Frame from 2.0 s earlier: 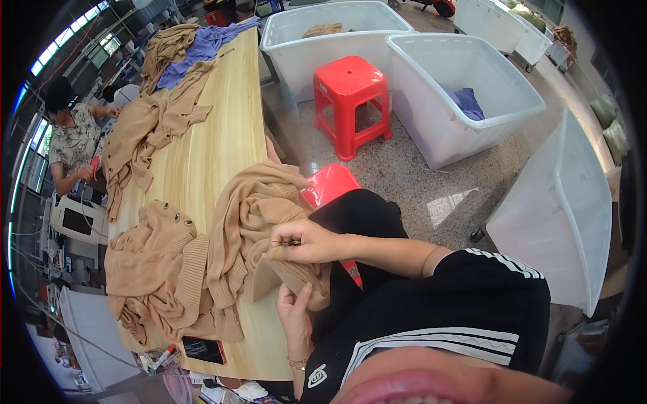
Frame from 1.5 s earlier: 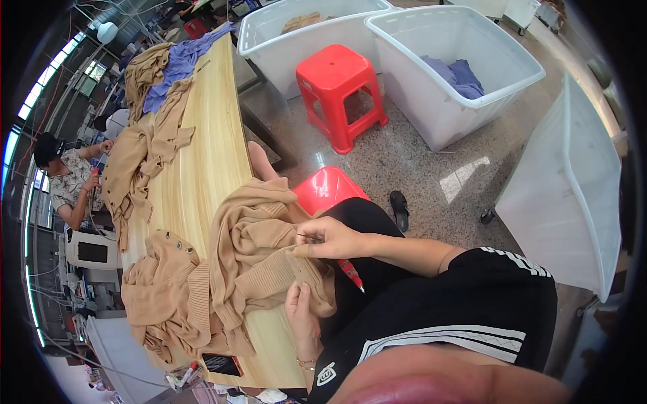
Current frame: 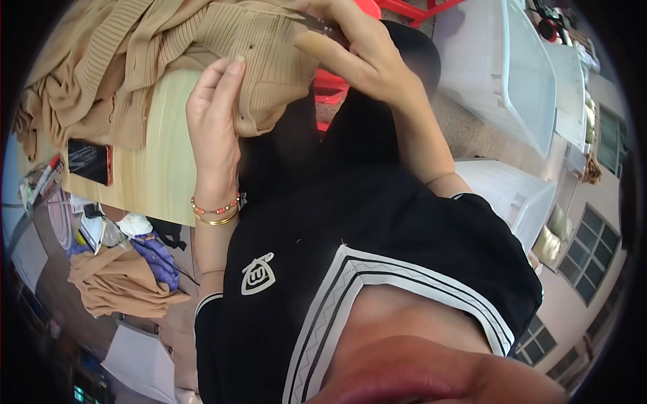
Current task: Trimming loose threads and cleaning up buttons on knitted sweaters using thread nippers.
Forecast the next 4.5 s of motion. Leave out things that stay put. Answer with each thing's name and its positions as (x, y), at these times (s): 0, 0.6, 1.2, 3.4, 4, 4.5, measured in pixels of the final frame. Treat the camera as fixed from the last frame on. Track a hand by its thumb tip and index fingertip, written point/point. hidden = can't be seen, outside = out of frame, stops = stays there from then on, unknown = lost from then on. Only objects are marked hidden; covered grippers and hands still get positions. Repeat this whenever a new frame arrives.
tan knitted cardigan: (202, 40) (213, 39) (253, 44) (471, 60) (425, 81) hidden
metal thread nippers: hidden (297, 39) hidden hidden (510, 50) (492, 69)
left hand: (233, 62)/(242, 54) (251, 53)/(259, 47) (296, 77)/(299, 54) outside (407, 131)/(408, 68) unknown
right hand: (298, 45)/(293, 4) (290, 46)/(277, 7) outside unknown

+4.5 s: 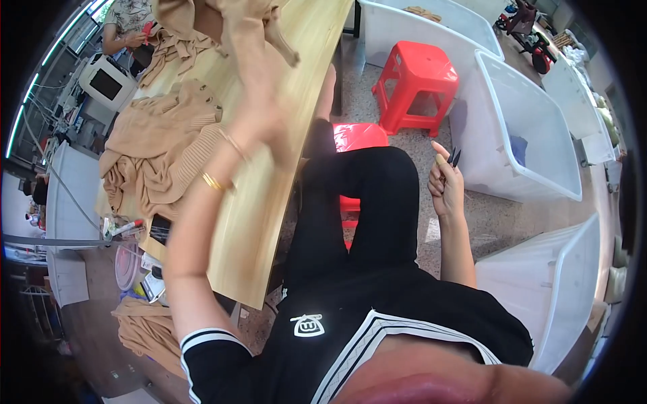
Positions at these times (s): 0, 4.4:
tan knitted cardigan: (238, 25) (237, 57)
metal thread nippers: (453, 159) (547, 400)

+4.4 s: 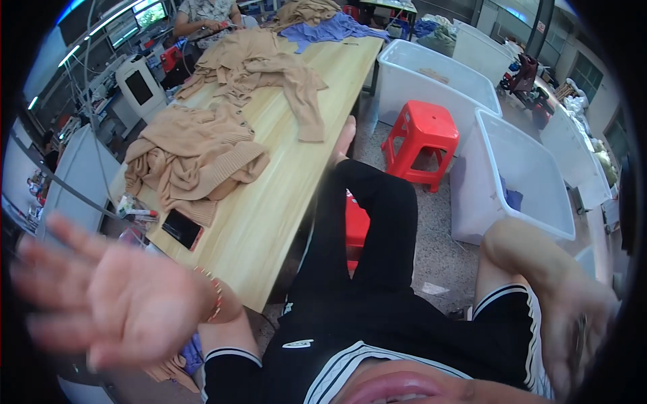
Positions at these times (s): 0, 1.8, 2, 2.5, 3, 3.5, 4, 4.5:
tan knitted cardigan: (197, 149) (197, 149) (197, 149) (197, 149) (197, 149) (203, 136) (213, 125) (272, 135)
metal thread nippers: (580, 333) (374, 237) (377, 237) (381, 240) (381, 233) (384, 226) (382, 225) hidden
left hand: (95, 286)/(41, 217) (289, 230)/(283, 207) (266, 191)/(267, 180) outside/(378, 332) (245, 195)/(232, 170) (262, 127)/(252, 119) (256, 111)/(258, 111) (284, 147)/(294, 140)

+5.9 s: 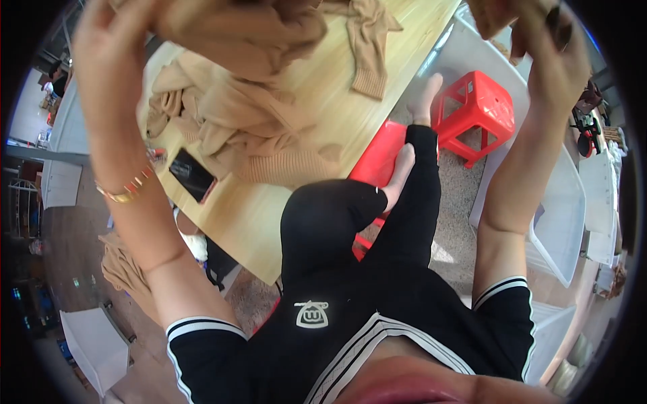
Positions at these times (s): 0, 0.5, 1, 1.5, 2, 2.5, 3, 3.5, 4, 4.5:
tan knitted cardigan: (243, 35) (314, 154) (303, 159) (303, 141) (312, 139) (301, 146) (301, 155) stops
metal thread nippers: (558, 25) (431, 100) (345, 159) (342, 179) (325, 185) (337, 153) (335, 150) (331, 150) (317, 152) (313, 156)
left hand: (149, 5)/outside (278, 174)/(276, 153) (285, 180)/(284, 162) (292, 165)/(288, 145) (289, 159)/(300, 139) (296, 165)/(298, 150) (288, 157)/(287, 145) stops
right hand: (519, 15)/outside (378, 178)/(374, 159) (331, 178)/(321, 154) (325, 175)/(314, 160) (329, 179)/(315, 166) (321, 164)/(318, 149) (315, 170)/(314, 145) (318, 166)/(311, 142) (322, 160)/(311, 138) (317, 163)/(306, 142)

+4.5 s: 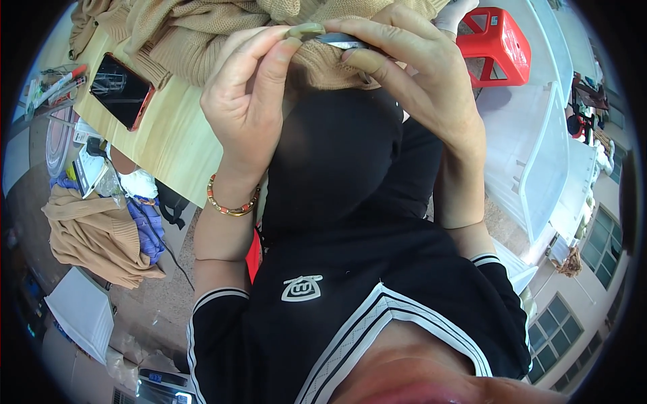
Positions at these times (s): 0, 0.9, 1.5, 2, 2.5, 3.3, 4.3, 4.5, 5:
tan knitted cardigan: (310, 32) (306, 23) (308, 20) (319, 12) (304, 8) (291, 13) (317, 33) (311, 28) (331, 24)
metal thread nippers: (346, 42) (345, 42) (339, 42) (363, 42) (338, 64) (332, 45) (372, 51) (377, 57) (383, 62)
right hand: (354, 56)/(335, 14) (356, 50)/(338, 4) (347, 47)/(336, 19) (343, 64)/(336, 35) (337, 74)/(339, 42) (344, 63)/(315, 34) (348, 61)/(348, 33) (356, 68)/(357, 37) (358, 77)/(364, 41)

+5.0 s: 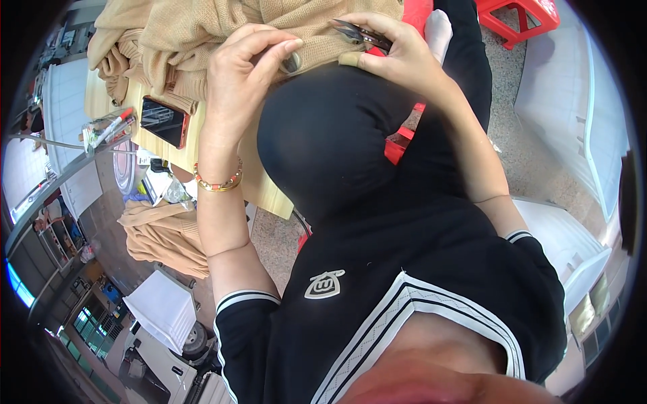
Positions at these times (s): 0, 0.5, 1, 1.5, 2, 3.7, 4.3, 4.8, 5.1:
tan knitted cardigan: (293, 22) (298, 13) (282, 10) (278, 30) (281, 38) (312, 31) (321, 52) (303, 134) (324, 127)
metal thread nippers: (364, 35) (385, 8) outside (351, 34) (356, 32) (387, 40) (396, 101) (388, 188) (384, 186)
left hand: (294, 45)/(295, 37) (276, 8)/(285, 4) (295, 27)/(298, 21) (284, 31)/(288, 20) (300, 35)/(305, 22) (315, 30)/(324, 21) (281, 81)/(288, 80) (258, 182)/(247, 163) (305, 170)/(293, 141)
right hand: (346, 57)/(338, 23) (364, 13)/(364, 3) (351, 9)/outside (347, 52)/(326, 20) (359, 55)/(332, 22) (378, 47)/(379, 27) (383, 75)/(377, 55) (361, 185)/(351, 161) (364, 180)/(354, 161)

